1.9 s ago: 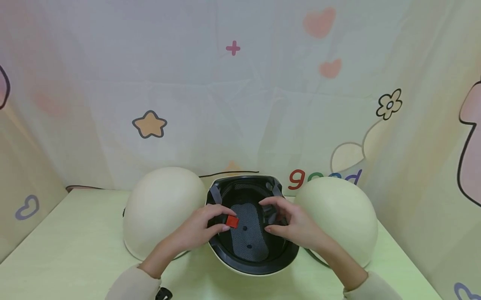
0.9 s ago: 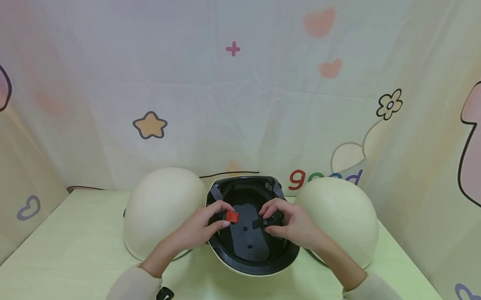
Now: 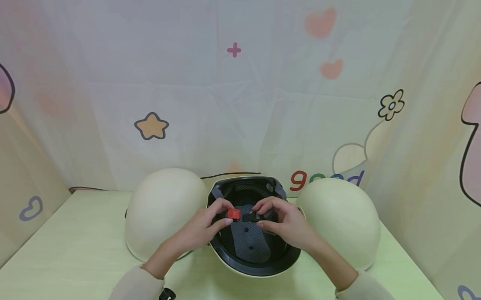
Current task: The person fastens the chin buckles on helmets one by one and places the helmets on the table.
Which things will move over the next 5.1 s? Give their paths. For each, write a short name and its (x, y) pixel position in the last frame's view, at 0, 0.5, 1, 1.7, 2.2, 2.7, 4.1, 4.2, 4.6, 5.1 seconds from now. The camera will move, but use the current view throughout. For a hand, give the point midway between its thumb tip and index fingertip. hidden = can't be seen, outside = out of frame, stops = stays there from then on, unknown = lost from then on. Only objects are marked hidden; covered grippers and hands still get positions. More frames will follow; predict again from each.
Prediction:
right hand: (260, 215) (257, 215) (257, 214) (251, 215) (254, 217) (255, 217) (255, 221) stops

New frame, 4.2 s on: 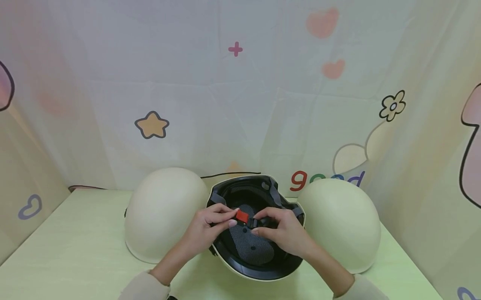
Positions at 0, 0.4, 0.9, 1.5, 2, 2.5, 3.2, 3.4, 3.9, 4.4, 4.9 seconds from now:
cream helmet with black lining and chin strap: (255, 227) (255, 227) (254, 226) (254, 225) (254, 225) (254, 225) (254, 222) (255, 221) (252, 222) (259, 218) (265, 217)
left hand: (240, 214) (242, 215) (239, 218) (217, 217) (212, 226) (209, 229) (211, 231) (212, 229) (210, 224) (217, 224) (224, 219)
right hand: (255, 221) (252, 222) (254, 223) (265, 228) (249, 247) (241, 262) (255, 257) (256, 252) (264, 218) (279, 204) (291, 206)

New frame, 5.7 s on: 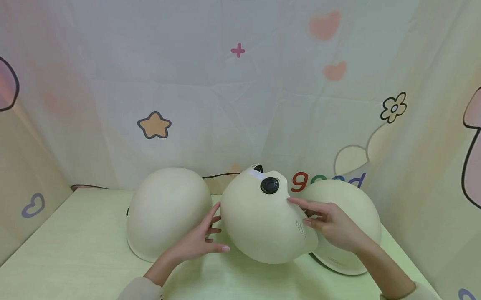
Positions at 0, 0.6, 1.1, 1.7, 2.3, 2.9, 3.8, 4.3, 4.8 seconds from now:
cream helmet with black lining and chin strap: (268, 217) (275, 212) (275, 213) (263, 217) (262, 220) (257, 219) stops
right hand: (294, 207) (309, 204) (309, 203) (304, 203) (301, 211) (292, 219) (286, 228) stops

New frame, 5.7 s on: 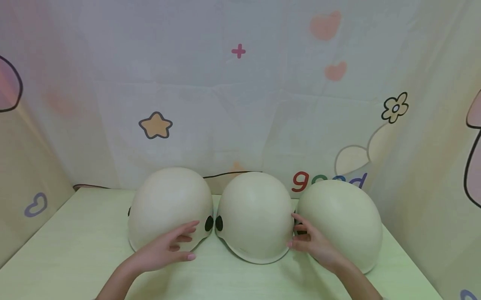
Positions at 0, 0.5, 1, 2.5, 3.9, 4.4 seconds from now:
left hand: (202, 231) (178, 233) (148, 231) (142, 233) (142, 234) (142, 222)
right hand: (289, 221) (284, 220) (271, 225) (216, 241) (205, 238) (203, 236)

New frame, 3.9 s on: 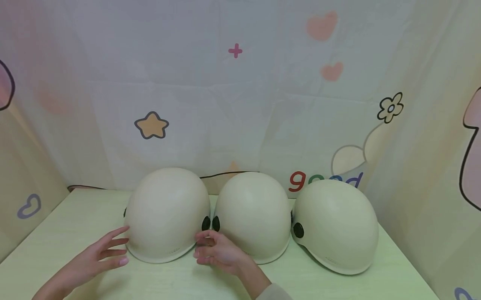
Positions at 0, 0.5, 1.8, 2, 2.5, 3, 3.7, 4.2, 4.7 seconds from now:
left hand: (138, 235) (138, 223) (140, 224) (140, 224) (143, 225) (151, 224) (177, 232) (188, 235) (189, 231)
right hand: (202, 238) (200, 237) (196, 225) (195, 226) (199, 220) (205, 214) stops

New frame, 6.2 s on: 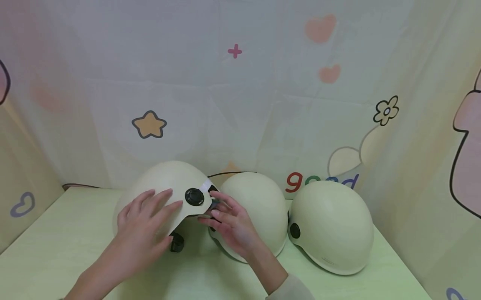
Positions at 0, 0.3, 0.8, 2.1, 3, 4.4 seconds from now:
cream helmet with black lining and chin strap: (162, 207) (160, 205) (159, 205) (157, 205) (155, 204) (149, 204)
left hand: (184, 215) (188, 207) (196, 201) (189, 204) (185, 200) (178, 200)

